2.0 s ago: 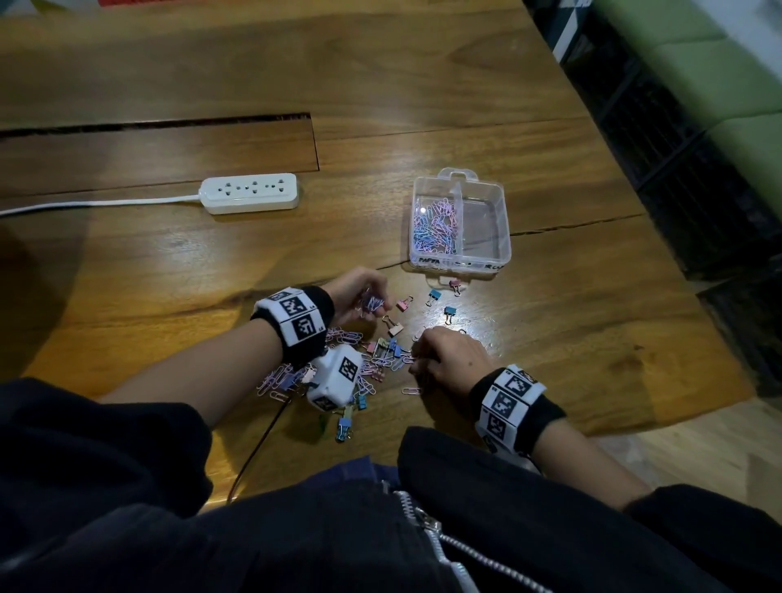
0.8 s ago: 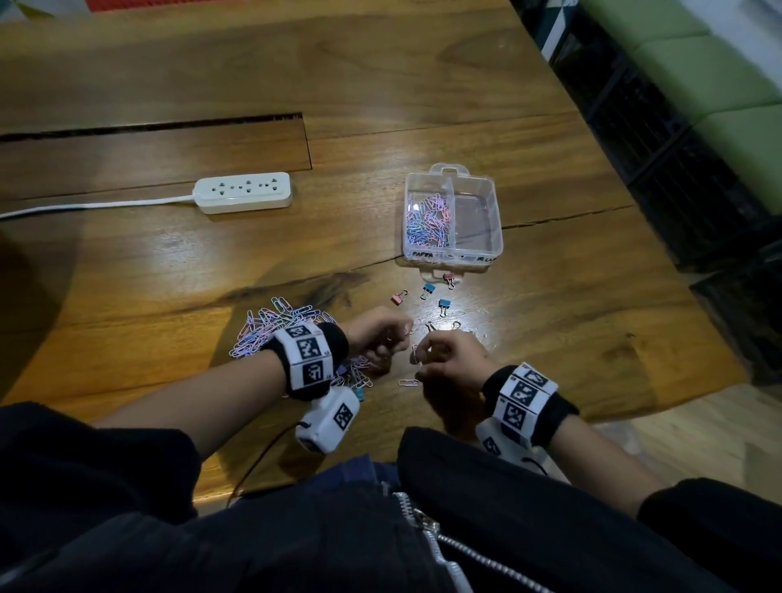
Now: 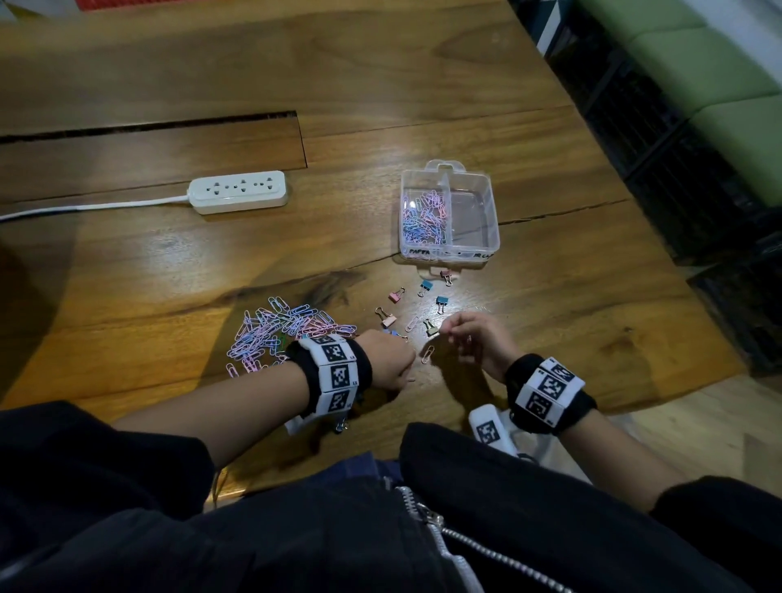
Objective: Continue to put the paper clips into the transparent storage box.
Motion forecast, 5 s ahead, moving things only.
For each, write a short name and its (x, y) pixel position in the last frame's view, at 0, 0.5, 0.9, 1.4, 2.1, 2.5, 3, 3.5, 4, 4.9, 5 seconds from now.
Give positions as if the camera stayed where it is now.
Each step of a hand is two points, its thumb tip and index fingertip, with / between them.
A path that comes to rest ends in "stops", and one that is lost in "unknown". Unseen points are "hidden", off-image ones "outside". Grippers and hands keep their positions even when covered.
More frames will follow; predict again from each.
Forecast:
bunch of pastel paper clips: (436, 335) (453, 333) (467, 332) (466, 228) hidden hidden hidden hidden hidden hidden hidden
bunch of pastel paper clips: hidden hidden hidden hidden hidden hidden hidden (307, 317) (271, 322) hidden hidden
left hand: (411, 373)/(398, 374) (412, 310)/(418, 315) (425, 317)/(407, 313) (418, 219)/(415, 239) (442, 170)/(455, 178) (360, 317)/(370, 302) (337, 331)/(337, 324) (316, 303)/(325, 304) (281, 306)/(285, 306) (316, 315)/(298, 333) (315, 299)/(309, 317)
right hand: (451, 333)/(443, 331) (440, 357)/(426, 347) (463, 310)/(463, 316) (453, 219)/(451, 217) (429, 273)/(419, 266) (432, 282)/(424, 273) (430, 284)/(431, 285) (380, 291)/(372, 292) (315, 352)/(317, 331) (369, 300)/(365, 303) (372, 287)/(374, 298)

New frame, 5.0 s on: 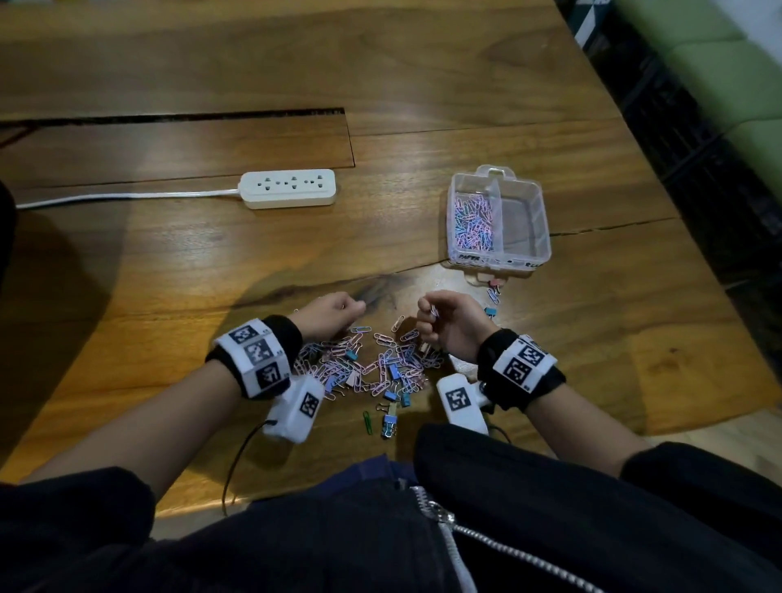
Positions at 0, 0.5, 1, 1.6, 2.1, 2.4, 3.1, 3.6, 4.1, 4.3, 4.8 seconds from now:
bunch of pastel paper clips: (434, 314) hidden hidden hidden hidden hidden hidden (467, 333) hidden hidden hidden
left hand: (365, 304)/(360, 322) (345, 330)/(338, 338) (335, 369)/(325, 360) (429, 301)/(426, 305) (415, 348)/(413, 323) (399, 333)/(389, 334) (430, 365)/(410, 353) (429, 357)/(411, 352) (406, 315)/(398, 321) (410, 371)/(392, 359) (390, 322)/(384, 332)
right hand: (423, 295)/(429, 308) (357, 348)/(364, 347) (356, 341)/(362, 339) (440, 326)/(446, 328) (446, 332)/(457, 321) (425, 377)/(430, 350) (449, 338)/(451, 344) (462, 330)/(451, 328) (416, 362)/(440, 364) (426, 366)/(449, 356) (410, 360)/(404, 347)

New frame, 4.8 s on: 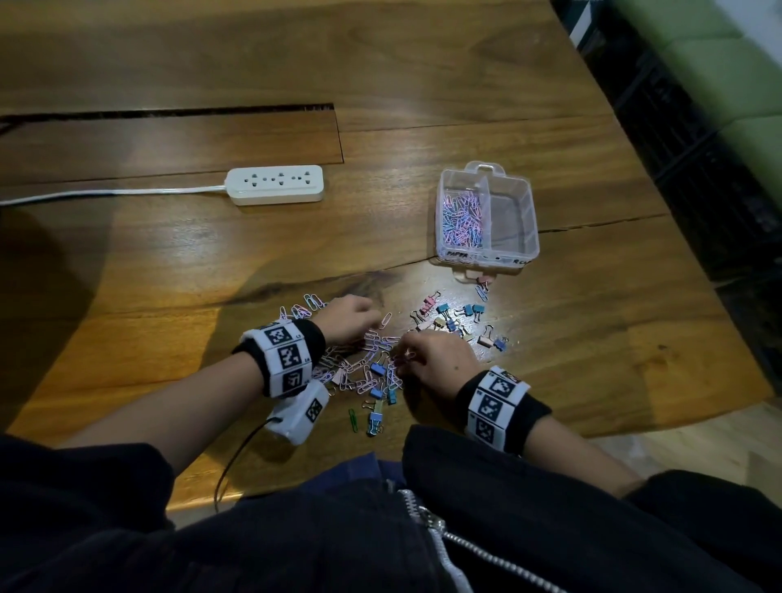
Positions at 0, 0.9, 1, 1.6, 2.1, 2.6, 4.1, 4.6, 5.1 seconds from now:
bunch of pastel paper clips: hidden hidden hidden hidden hidden (354, 325) (389, 260) (473, 206) hidden
bunch of pastel paper clips: hidden (443, 325) (440, 329) hidden hidden hidden (469, 278) (483, 216) hidden
left hand: (378, 317)/(372, 328) (399, 367)/(373, 357) (403, 345)/(381, 341) (405, 348)/(385, 307) (398, 335)/(384, 337) (366, 317)/(372, 317) (400, 242)/(403, 247) (473, 134)/(469, 180) (342, 298)/(337, 282)
right hand: (398, 355)/(393, 343) (430, 334)/(428, 324) (432, 340)/(419, 321) (410, 341)/(405, 356) (403, 362)/(409, 354) (408, 340)/(412, 347) (457, 266)/(463, 268) (481, 184)/(475, 192) (429, 342)/(424, 340)

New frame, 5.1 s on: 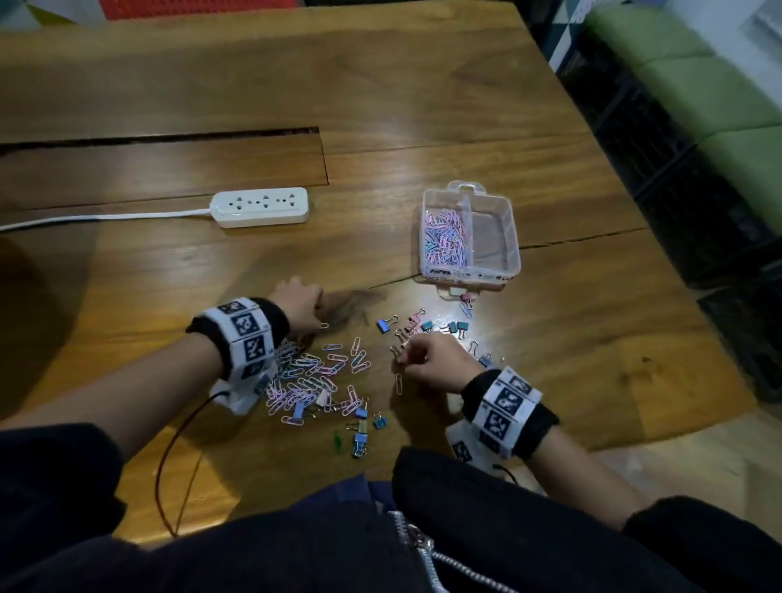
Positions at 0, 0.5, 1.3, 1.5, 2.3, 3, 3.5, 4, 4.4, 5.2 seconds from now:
bunch of pastel paper clips: hidden hidden (275, 357) hidden hidden hidden (297, 355) (280, 352) (272, 354) (357, 293)
left hand: (318, 323)/(314, 306) (342, 373)/(340, 358) (294, 326)/(291, 342) (274, 342)/(286, 349) (310, 343)/(301, 357) (284, 340)/(261, 335) (302, 360)/(288, 365) (290, 326)/(292, 339) (294, 322)/(292, 339) (323, 354)/(307, 358)
right hand: (404, 367)/(399, 366) (383, 391)/(378, 367) (348, 355)/(343, 346) (312, 382)/(321, 350) (361, 356)/(354, 335) (301, 385)/(307, 358) (342, 358)/(347, 351) (306, 361)/(307, 344) (320, 357)/(316, 346) (383, 330)/(385, 336)

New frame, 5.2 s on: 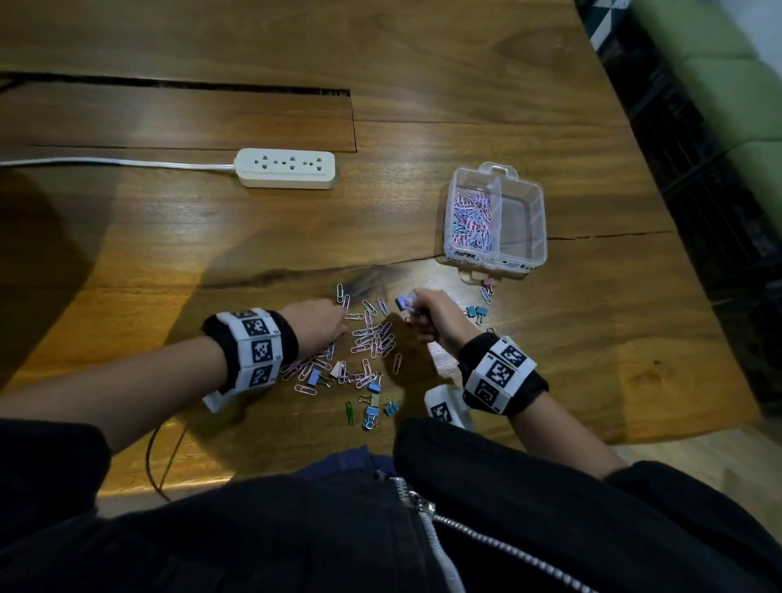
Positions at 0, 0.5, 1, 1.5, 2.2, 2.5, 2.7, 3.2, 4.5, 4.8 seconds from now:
bunch of pastel paper clips: (392, 264) (449, 231) (479, 218) hidden hidden hidden hidden hidden hidden hidden
bunch of pastel paper clips: hidden hidden hidden hidden (359, 326) (355, 299) (345, 314) hidden (348, 303) (343, 303)
left hand: (350, 323)/(332, 326) (447, 217)/(449, 215) (489, 197)/(485, 207) (379, 348)/(373, 308) (365, 325)/(364, 322) (363, 304)/(361, 299) (360, 305)/(362, 296) (381, 382)/(375, 347) (368, 291)/(365, 298) (371, 347)/(356, 329)
right hand: (412, 304)/(417, 310) (475, 218)/(471, 224) (494, 243)/(491, 240) (412, 342)/(410, 318) (391, 360)/(388, 342) (393, 351)/(397, 349) (399, 336)/(395, 328) (412, 340)/(414, 349) (415, 337)/(401, 325) (417, 303)/(422, 312)

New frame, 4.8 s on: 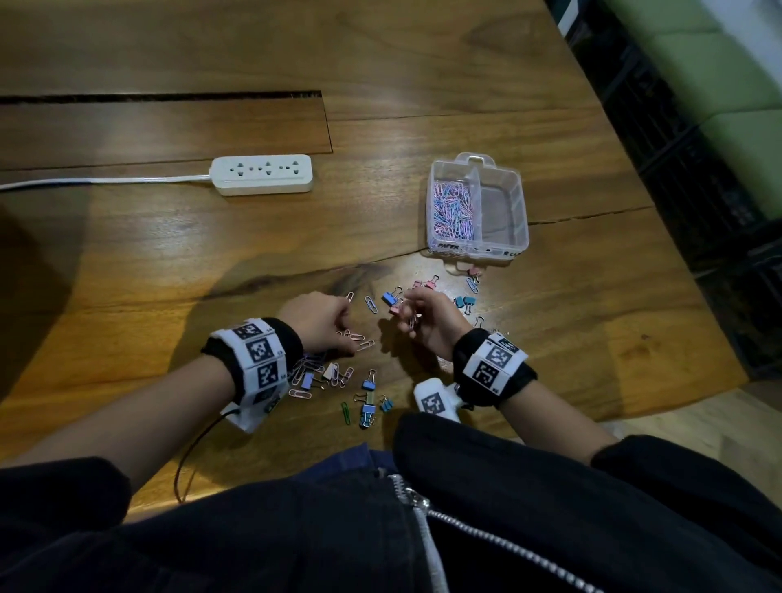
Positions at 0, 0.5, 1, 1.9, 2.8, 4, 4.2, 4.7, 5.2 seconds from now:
bunch of pastel paper clips: (328, 302) (320, 303) (313, 303) (314, 312) (335, 338) (325, 341) (323, 341) (311, 346) (301, 350)
bunch of pastel paper clips: (413, 319) (396, 312) (379, 305) hidden (393, 342) hidden hidden hidden hidden
left hand: (361, 344)/(345, 328) (357, 305)/(348, 313) (322, 294)/(325, 283) (328, 300)/(327, 303) (352, 350)/(343, 353) (372, 332)/(359, 340) (340, 333)/(342, 331) (332, 376)/(317, 364) (316, 370)/(302, 320)
right hand: (402, 296)/(407, 304) (366, 343)/(366, 332) (385, 314)/(368, 300) (374, 318)/(369, 301) (364, 328)/(375, 337) (388, 346)/(422, 355) (379, 372)/(409, 369) (345, 400)/(325, 383) (368, 317)/(371, 327)

